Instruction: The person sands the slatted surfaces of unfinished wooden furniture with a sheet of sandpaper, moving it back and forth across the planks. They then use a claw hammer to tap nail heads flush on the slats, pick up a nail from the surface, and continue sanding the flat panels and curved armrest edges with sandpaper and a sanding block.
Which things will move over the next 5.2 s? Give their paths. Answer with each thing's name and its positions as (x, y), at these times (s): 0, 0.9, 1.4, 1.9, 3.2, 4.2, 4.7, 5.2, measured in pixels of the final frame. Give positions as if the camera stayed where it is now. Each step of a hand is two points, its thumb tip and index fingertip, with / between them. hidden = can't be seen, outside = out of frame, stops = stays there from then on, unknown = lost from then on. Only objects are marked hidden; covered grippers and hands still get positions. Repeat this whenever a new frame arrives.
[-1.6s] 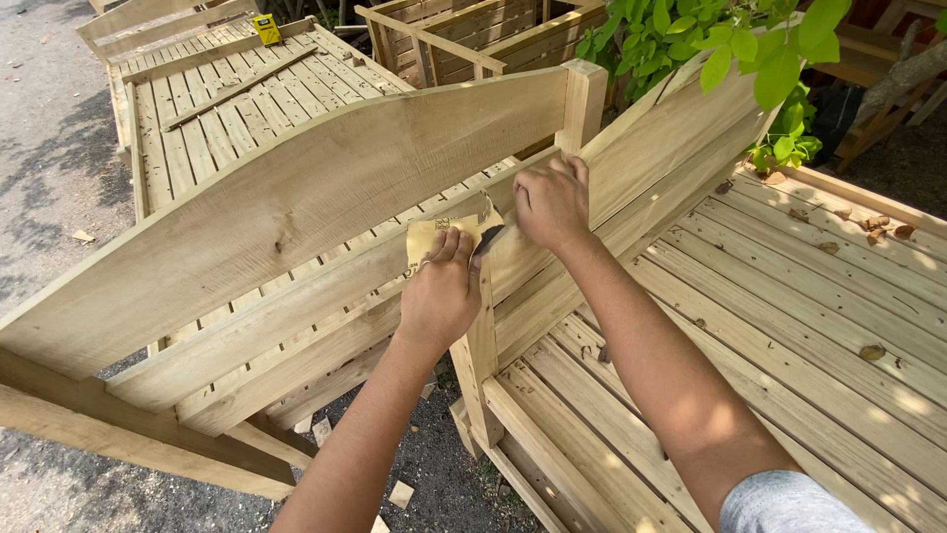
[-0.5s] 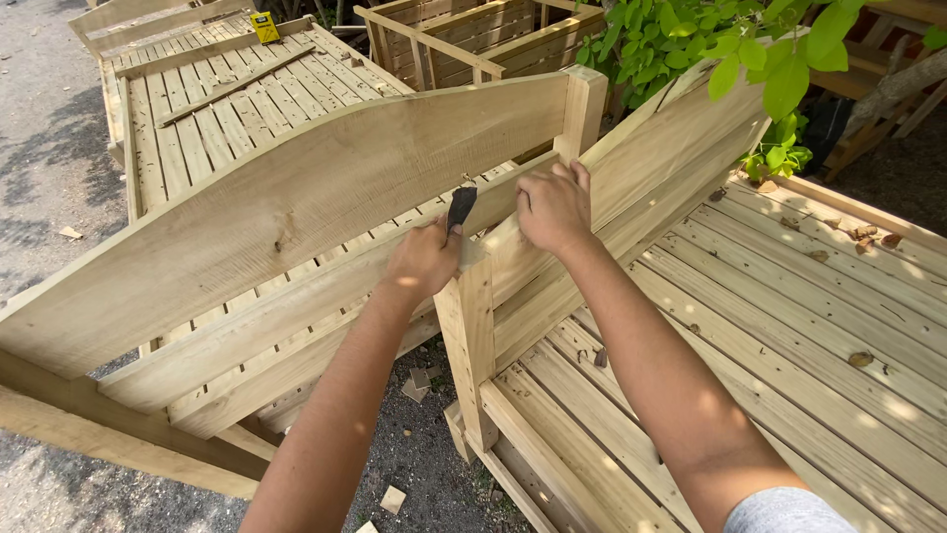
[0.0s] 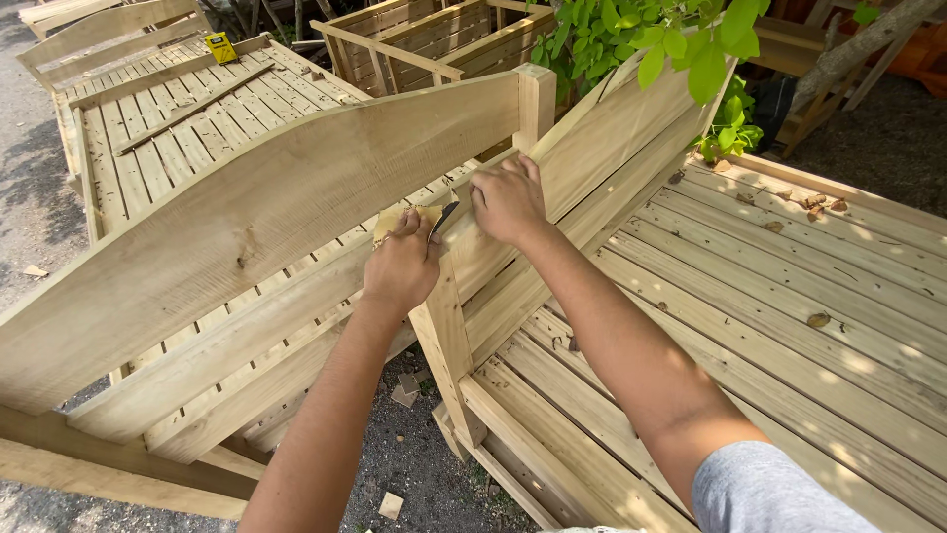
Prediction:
sheet of sandpaper, dark gray with tan backing: (417, 222) (489, 238) (546, 207) (558, 219) (479, 295) (466, 297) (491, 266) (492, 271)
left hand: (436, 238)/(427, 217) (448, 236)/(453, 232) (468, 241)/(463, 234) (480, 229)/(480, 226) (473, 241)/(479, 237) (457, 233)/(460, 262) (457, 238)/(451, 282) (462, 240)/(457, 273)
right hand: (477, 191)/(474, 193) (461, 250)/(500, 211) (519, 217)/(551, 202) (536, 224)/(562, 206) (461, 298)/(496, 263) (446, 301)/(481, 257) (477, 262)/(511, 220) (479, 268)/(517, 225)

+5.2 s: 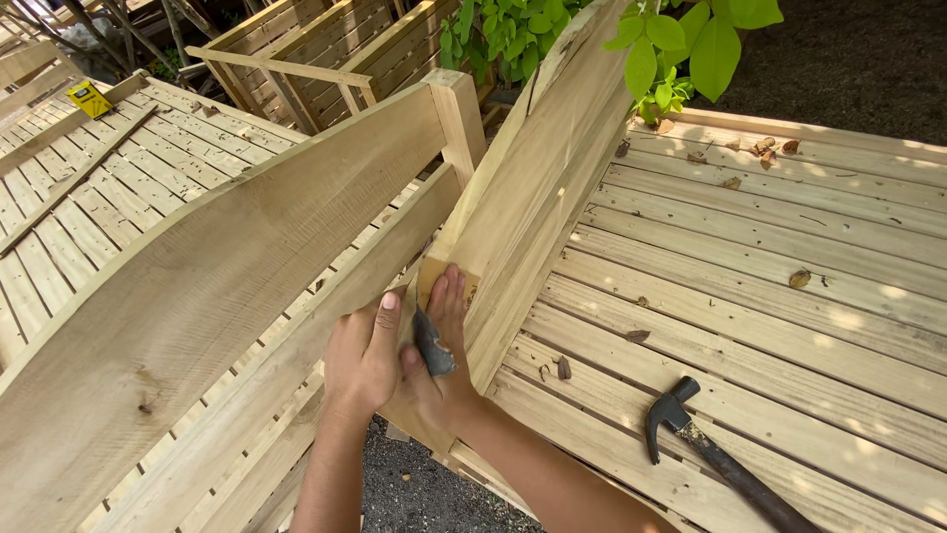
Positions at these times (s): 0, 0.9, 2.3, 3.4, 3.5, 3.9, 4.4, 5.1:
sheet of sandpaper, dark gray with tan backing: (436, 320) (485, 184) (459, 243) (463, 254) (478, 208) (437, 273) (442, 276) (477, 186)
left hand: (392, 292)/(399, 323) (379, 278)/(360, 235) (429, 269)/(406, 234) (427, 266)/(397, 238) (427, 266)/(395, 237) (383, 265)/(356, 230) (396, 257)/(363, 227) (353, 260)/(342, 225)
right hand: (419, 323)/(452, 257) (454, 221)/(437, 183) (453, 260)/(445, 227) (471, 257)/(462, 226) (483, 234)/(476, 205) (447, 288)/(434, 252) (446, 293)/(431, 260) (460, 219)/(460, 192)

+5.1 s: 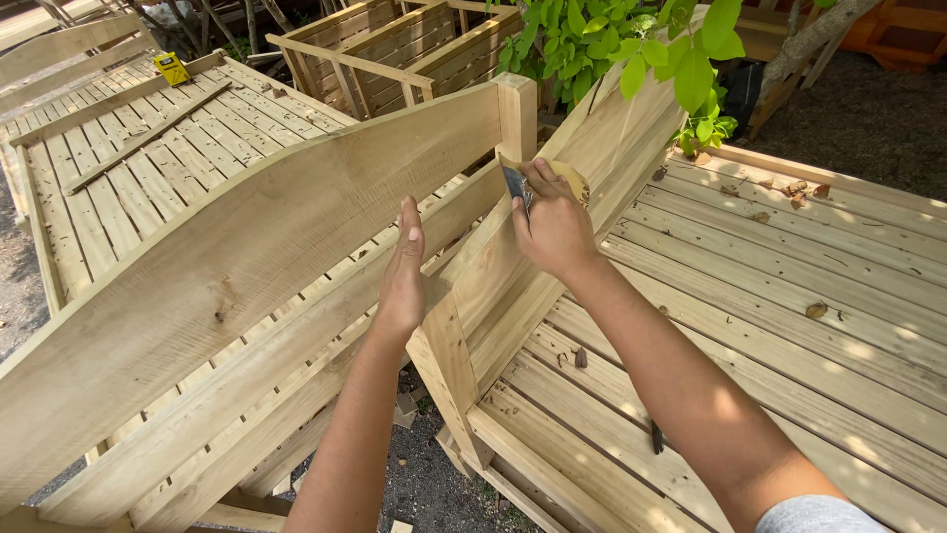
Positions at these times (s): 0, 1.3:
sheet of sandpaper, dark gray with tan backing: (530, 182) (629, 436)
left hand: (416, 227)/(406, 199) (635, 412)/(626, 399)
right hand: (510, 209)/(513, 185) (681, 440)/(688, 441)

